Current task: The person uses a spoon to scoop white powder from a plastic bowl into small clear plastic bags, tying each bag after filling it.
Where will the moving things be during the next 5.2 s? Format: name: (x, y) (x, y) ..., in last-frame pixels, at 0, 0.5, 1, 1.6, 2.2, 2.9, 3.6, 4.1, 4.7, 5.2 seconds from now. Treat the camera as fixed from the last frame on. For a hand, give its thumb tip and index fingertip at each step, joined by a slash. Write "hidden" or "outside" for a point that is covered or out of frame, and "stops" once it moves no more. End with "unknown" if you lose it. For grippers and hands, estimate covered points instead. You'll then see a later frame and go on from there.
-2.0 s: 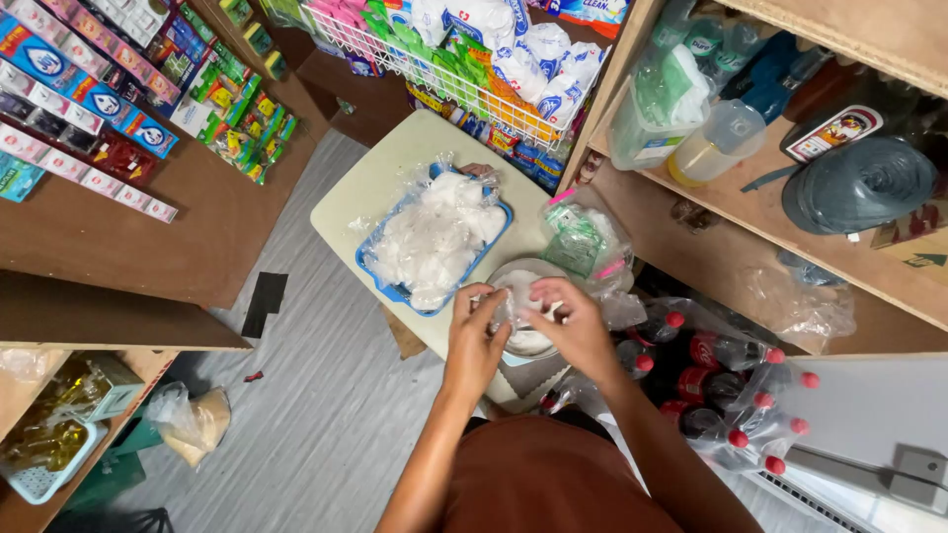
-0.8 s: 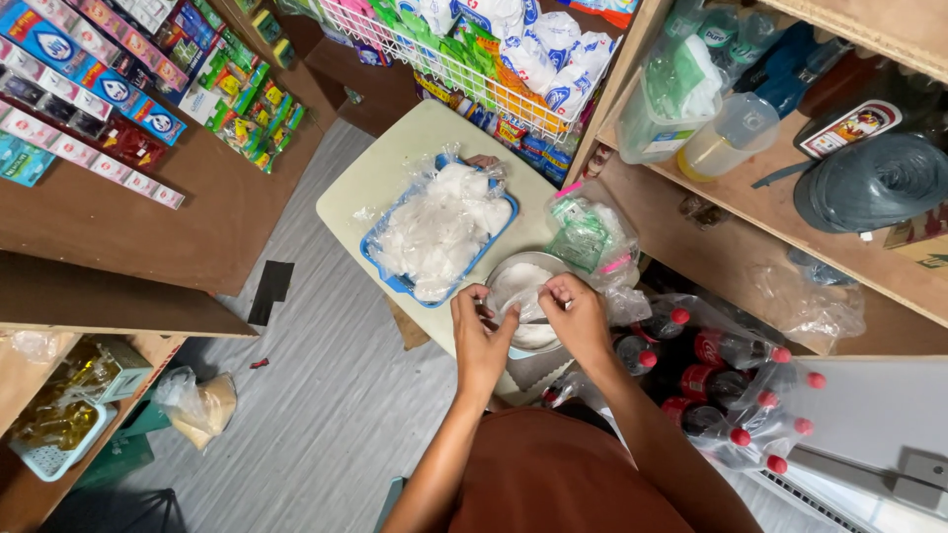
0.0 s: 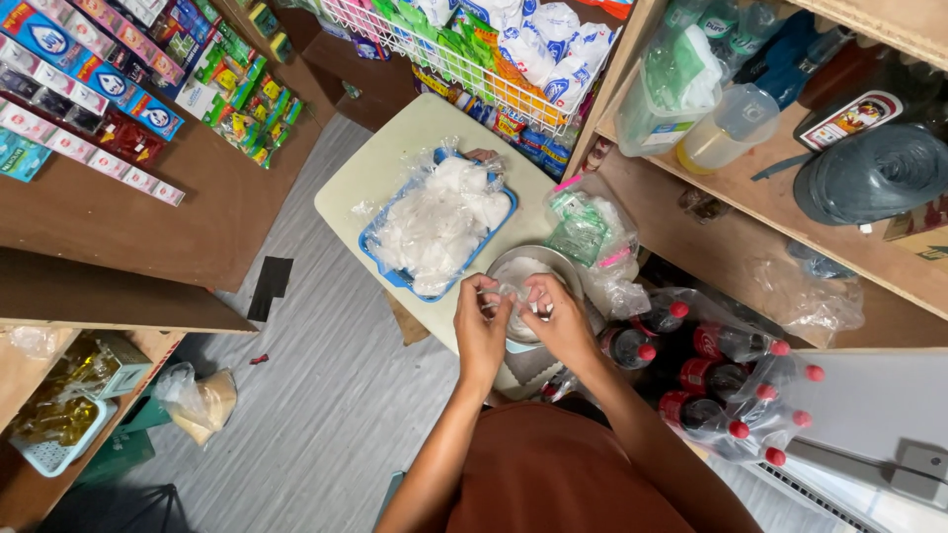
metal spoon: (536, 308) (543, 301) (535, 312) (531, 310) (549, 293) (530, 284) (534, 296) (555, 289) (519, 288) (553, 287)
small clear plastic bag: (512, 301) (515, 296) (479, 289) (467, 285) (479, 283) (507, 286) (499, 290) (501, 287) (505, 285) (500, 292)
left hand: (509, 297)/(493, 285) (500, 303)/(509, 287) (469, 298)/(455, 275) (459, 297)/(446, 286) (477, 289)/(471, 283) (507, 284)/(502, 279) (487, 288)/(482, 284) (494, 287)/(491, 284) (495, 285)/(491, 283) (486, 286)/(482, 282)
right hand: (521, 307)/(528, 284) (526, 296)/(527, 286) (546, 309)/(544, 303) (537, 313)/(534, 308) (571, 298)/(567, 292) (558, 299)/(550, 289) (543, 297)/(540, 295) (575, 293)/(573, 287) (550, 303)/(540, 294) (574, 295)/(574, 289)

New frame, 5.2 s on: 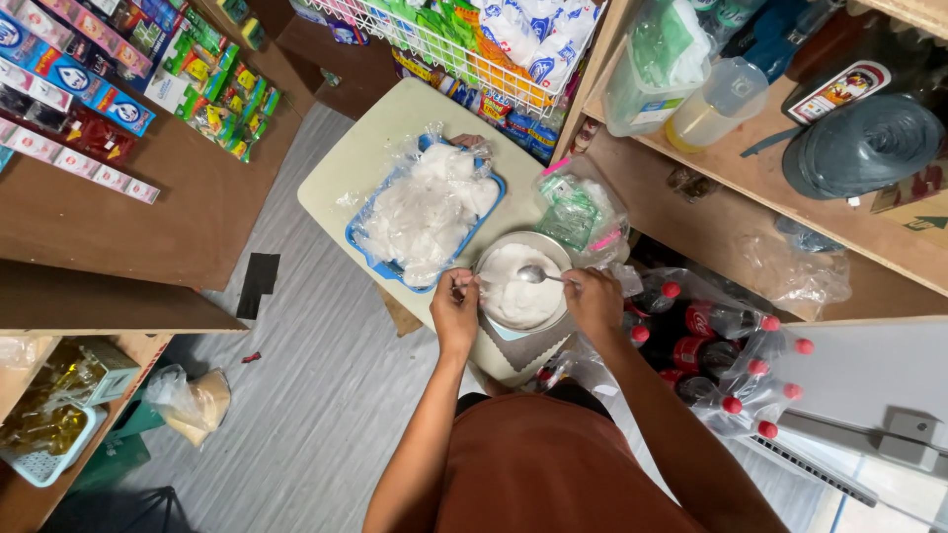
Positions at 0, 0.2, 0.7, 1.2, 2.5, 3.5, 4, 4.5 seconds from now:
metal spoon: (544, 277) (535, 272) (532, 285) (541, 270) (522, 279) (539, 264) (538, 258) (547, 277)
small clear plastic bag: (490, 284) (489, 282) (491, 286) (499, 276) (500, 275) (496, 282) (499, 285) (510, 285)
left hand: (476, 279)/(472, 275) (476, 278)/(472, 274) (477, 280)/(472, 277) (489, 277)/(484, 273) (498, 286)/(492, 279) (488, 282)/(486, 279) (488, 284)/(485, 281) (500, 281)/(497, 278)
right hand: (566, 283)/(565, 277) (553, 278)/(552, 273) (540, 287)/(537, 285) (567, 273)/(562, 264) (510, 279)/(525, 280) (555, 269)/(559, 264) (547, 263)/(548, 258) (572, 287)/(570, 281)

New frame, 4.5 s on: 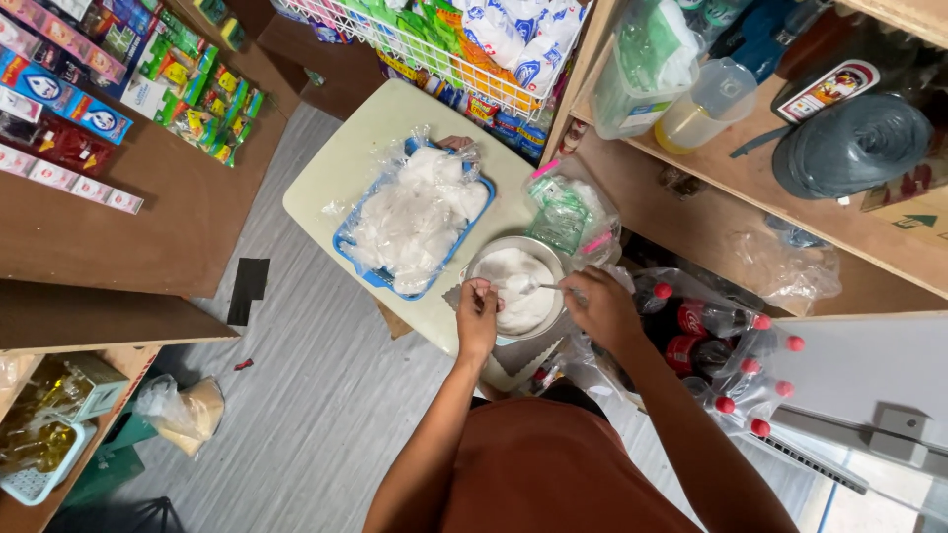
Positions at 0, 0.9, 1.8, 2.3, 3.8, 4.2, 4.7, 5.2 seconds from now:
metal spoon: (542, 286) (555, 259) (527, 259) (522, 269) (529, 268) (523, 269) (535, 263) (517, 273)
small clear plastic bag: (505, 293) (499, 287) (512, 296) (508, 299) (513, 308) (506, 310) (480, 304) (475, 301)
left hand: (495, 289)/(491, 286) (490, 291)/(484, 278) (503, 299)/(499, 287) (487, 287)/(485, 284) (496, 310)/(508, 298) (507, 316)/(497, 292) (492, 314)/(474, 289) (486, 313)/(469, 287)
right hand: (567, 296)/(565, 289) (578, 273)/(577, 269) (526, 282)/(541, 276) (533, 286)/(545, 280) (527, 297)/(536, 291) (519, 297)/(527, 296) (548, 266)/(548, 264) (529, 261)/(530, 264)

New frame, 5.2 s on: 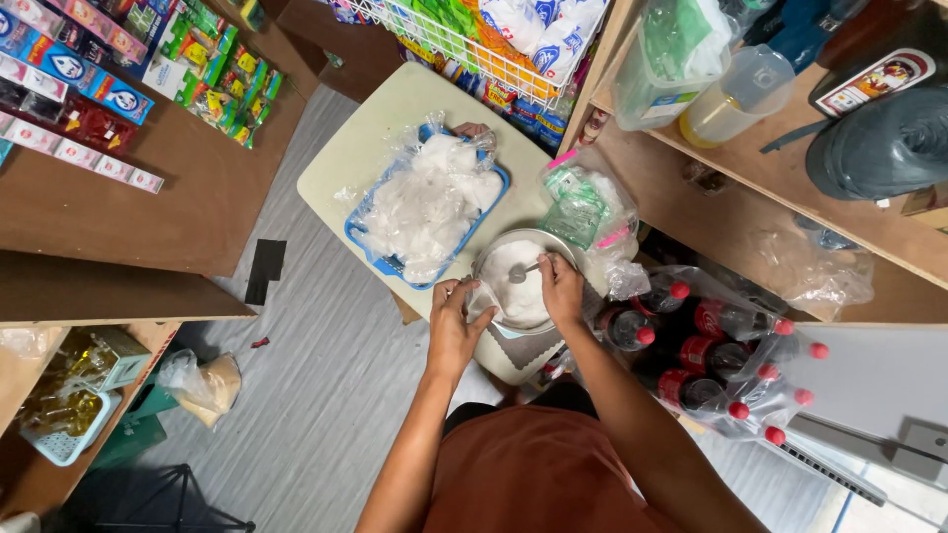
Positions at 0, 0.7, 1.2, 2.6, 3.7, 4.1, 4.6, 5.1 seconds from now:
metal spoon: (527, 268) (565, 257) (537, 286) (548, 261) (540, 274) (542, 271) (531, 233) (541, 266)
small clear plastic bag: (483, 298) (503, 288) (522, 285) (505, 285) (493, 272) (480, 271) (523, 291) (519, 306)
left hand: (494, 311)/(477, 283) (516, 300)/(501, 273) (530, 294)/(517, 265) (518, 299)/(501, 272) (478, 274)/(511, 251) (471, 273)/(484, 257) (499, 301)/(523, 279) (501, 297)/(507, 296)
right hand: (541, 256)/(542, 259) (602, 245)/(589, 252) (549, 290)/(548, 283) (582, 251)/(576, 250) (564, 267)/(562, 267) (570, 266)/(565, 265) (517, 293)/(540, 275) (535, 303)/(548, 297)

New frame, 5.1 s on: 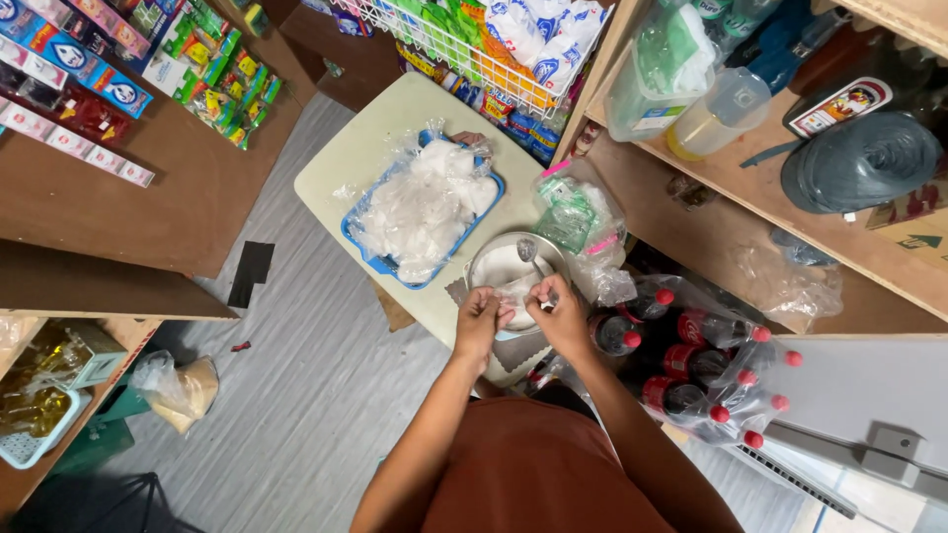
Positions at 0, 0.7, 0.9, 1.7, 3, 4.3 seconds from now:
metal spoon: (535, 264) (518, 264) (511, 268) (543, 285) (542, 260) hidden
small clear plastic bag: (512, 302) (493, 306) (494, 305) (512, 296) (500, 292) (512, 280)
left hand: (496, 294)/(501, 293) (478, 299)/(487, 304) (476, 295)/(486, 302) (501, 279)/(507, 283) (490, 283)/(496, 287) (509, 246)/(513, 246)
right hand: (529, 299)/(541, 294) (536, 265)/(531, 259) (522, 267)/(520, 265) (578, 280)/(568, 279) (573, 261)/(568, 255) (511, 307)/(503, 279)

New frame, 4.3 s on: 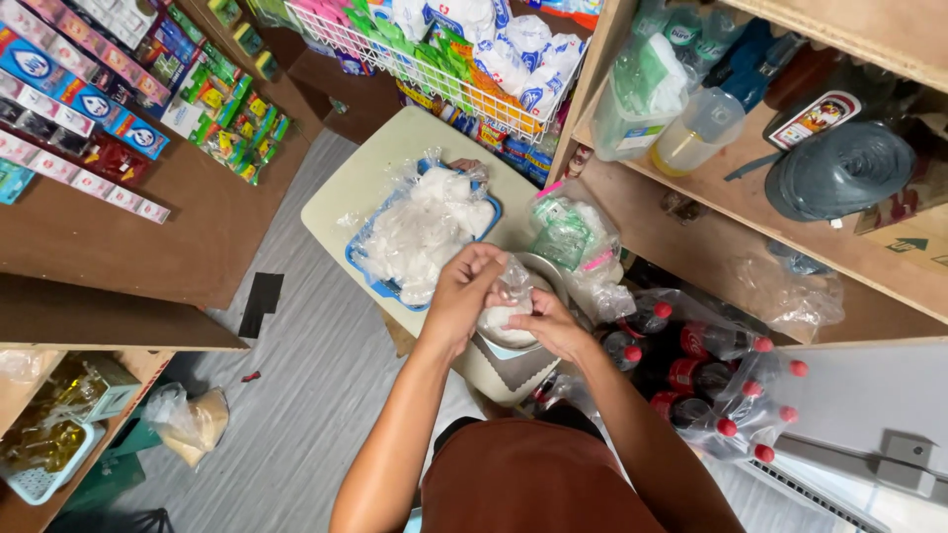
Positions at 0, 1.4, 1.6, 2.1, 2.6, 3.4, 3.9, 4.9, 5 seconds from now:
small clear plastic bag: (508, 293) (366, 272) (373, 267) (397, 255) hidden hidden hidden hidden hidden
green pack of plastic bags: hidden hidden hidden hidden (550, 232) (551, 249) (499, 319) (470, 317) (475, 314)
left hand: (502, 260)/(506, 259) (353, 249)/(372, 243) (358, 251)/(370, 245) (404, 258)/(378, 255) (435, 296)/(435, 284) (472, 302)/(476, 297) (485, 314)/(469, 294) (458, 325)/(440, 309) (462, 322)/(445, 305)
right hand: (509, 321)/(502, 294) (537, 318)/(532, 297) (538, 322)/(534, 307) (559, 309)/(553, 299) (557, 246)/(568, 254) (580, 275)/(574, 272) (557, 315)/(550, 307) (570, 254)/(573, 253) (568, 257)/(571, 251)

